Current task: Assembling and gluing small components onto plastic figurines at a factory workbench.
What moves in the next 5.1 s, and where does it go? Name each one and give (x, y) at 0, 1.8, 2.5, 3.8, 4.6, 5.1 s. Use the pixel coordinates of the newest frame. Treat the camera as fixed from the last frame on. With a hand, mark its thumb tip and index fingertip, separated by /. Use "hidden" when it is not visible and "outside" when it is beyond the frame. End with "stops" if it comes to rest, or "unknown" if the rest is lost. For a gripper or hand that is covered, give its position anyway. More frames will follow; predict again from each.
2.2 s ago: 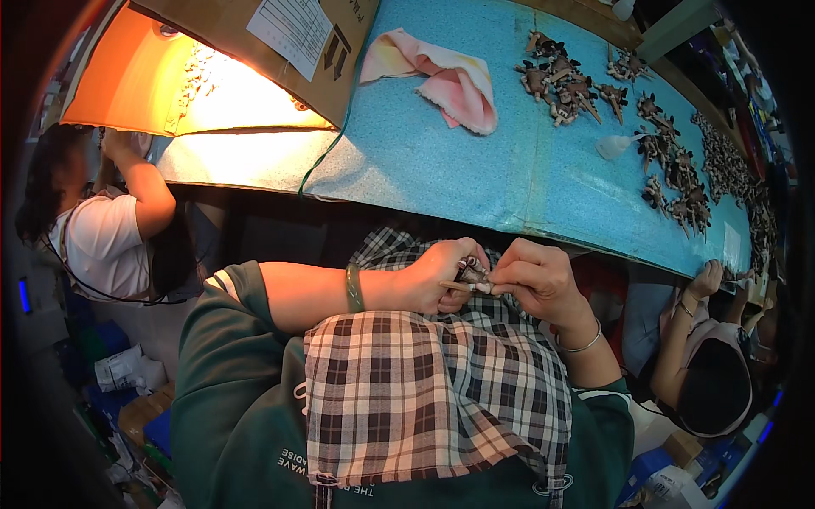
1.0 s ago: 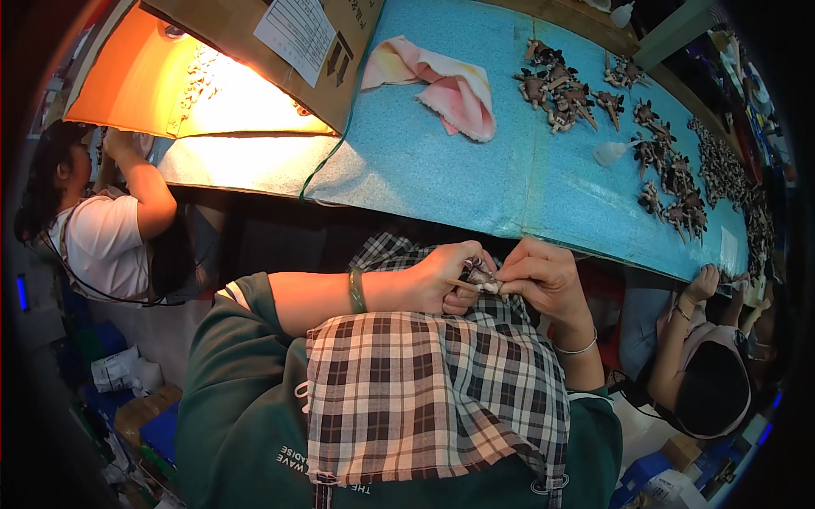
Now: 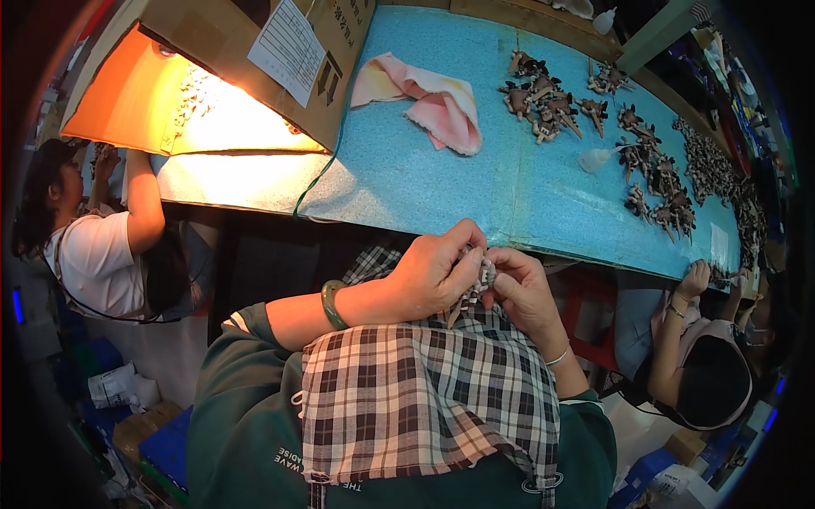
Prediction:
brown plastic figurine: (517, 98) (517, 98) (508, 144) (422, 207) stops
small white glue bottle: (595, 159) (606, 197) (609, 209) (490, 266) (498, 267) (496, 272)
left hand: (473, 252)/(476, 254) (417, 224)/(424, 205) (507, 166)/(518, 142) (435, 228)/(431, 191) stops
right hand: (494, 275)/(479, 262) (594, 198)/(600, 181) (580, 213)/(590, 189) (501, 276)/(522, 263) stops

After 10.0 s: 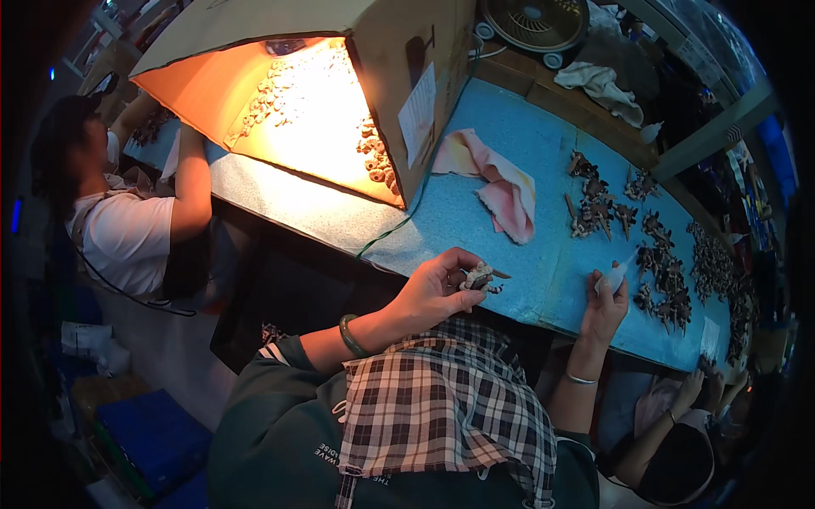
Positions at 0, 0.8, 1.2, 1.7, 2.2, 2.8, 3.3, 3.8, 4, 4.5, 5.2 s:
brown plastic figurine: (476, 277) (426, 265) (300, 254) (291, 280) (288, 286) (286, 292) (322, 286) (441, 301) (470, 304) (510, 297) (529, 290)
small white glue bottle: (611, 280) (605, 264) stops
small rounded gray-brown figurine part: hidden hidden hidden hidden hidden hidden (345, 229) (452, 300) (482, 303) (525, 297) (542, 287)
left hand: (483, 295)/(483, 270) (427, 287)/(434, 257) (309, 269)/(298, 244) (302, 291)/(292, 267) (299, 296)/(290, 274) (296, 301)/(287, 282) (329, 298)/(322, 272) (445, 319)/(446, 283) (472, 322)/(474, 287) (510, 320)/(513, 284) (525, 306)/(526, 277)
right hand: (604, 278)/(615, 263) (531, 292)/(528, 273) (373, 172)/(367, 157) (375, 134)/(385, 135) (354, 137)/(362, 140) (383, 102)/(390, 104) (343, 225)/(344, 217) (460, 306)/(457, 305) (488, 316)/(487, 310) (529, 316)/(529, 305) (546, 308)/(546, 296)

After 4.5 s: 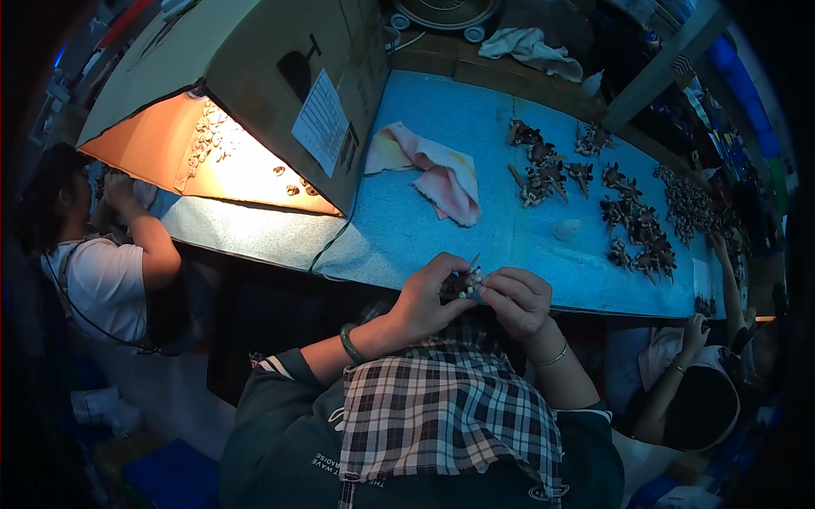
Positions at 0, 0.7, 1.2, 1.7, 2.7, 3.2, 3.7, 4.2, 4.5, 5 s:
brown plastic figurine: (466, 282) (488, 271) (494, 268) (495, 271) (501, 258) (501, 261) (496, 266) (501, 267) stops
small rounded gray-brown figurine part: (480, 280) (500, 266) (500, 267) (502, 271) (505, 251) (505, 254) (502, 261) (504, 264) stops
left hand: (473, 305)/(468, 269) (488, 288)/(483, 259) (490, 283)/(492, 261) (494, 282)/(492, 261) (490, 265)/(503, 252) (488, 265)/(500, 252) (485, 269)/(491, 253) (489, 271)/(494, 263) (489, 273)/(492, 266) unknown
right hand: (489, 298)/(485, 288) (509, 286)/(506, 274) (513, 259)/(512, 251) (502, 266)/(505, 266) (511, 263)/(513, 255) (508, 266)/(518, 248) (511, 251)/(505, 242) (505, 260)/(505, 259) stops

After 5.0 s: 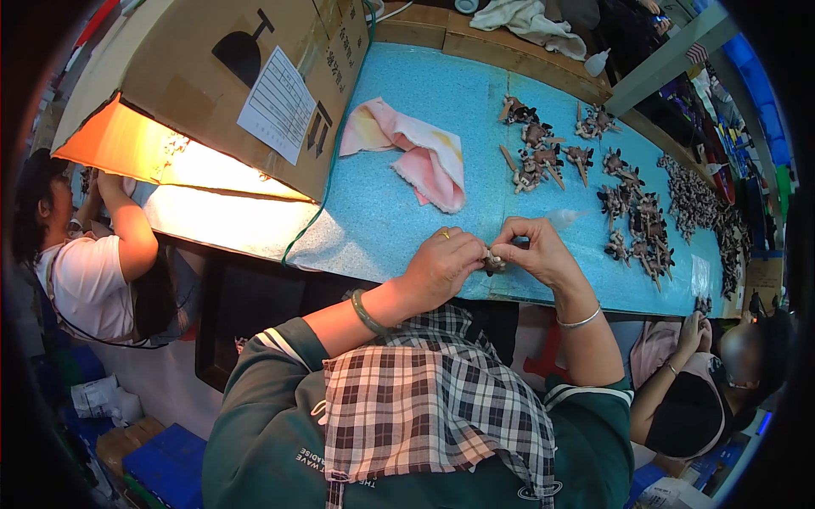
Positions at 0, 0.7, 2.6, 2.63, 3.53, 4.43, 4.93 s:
brown plastic figurine: (492, 262) (491, 252) (490, 252) (489, 252) (490, 250) (482, 252) (464, 246)
right hand: (492, 253)/(497, 254) (496, 262)/(500, 247) (498, 260)/(507, 243) (498, 259)/(507, 243) (498, 255)/(504, 240) (475, 259)/(486, 247) (460, 253)/(474, 240)

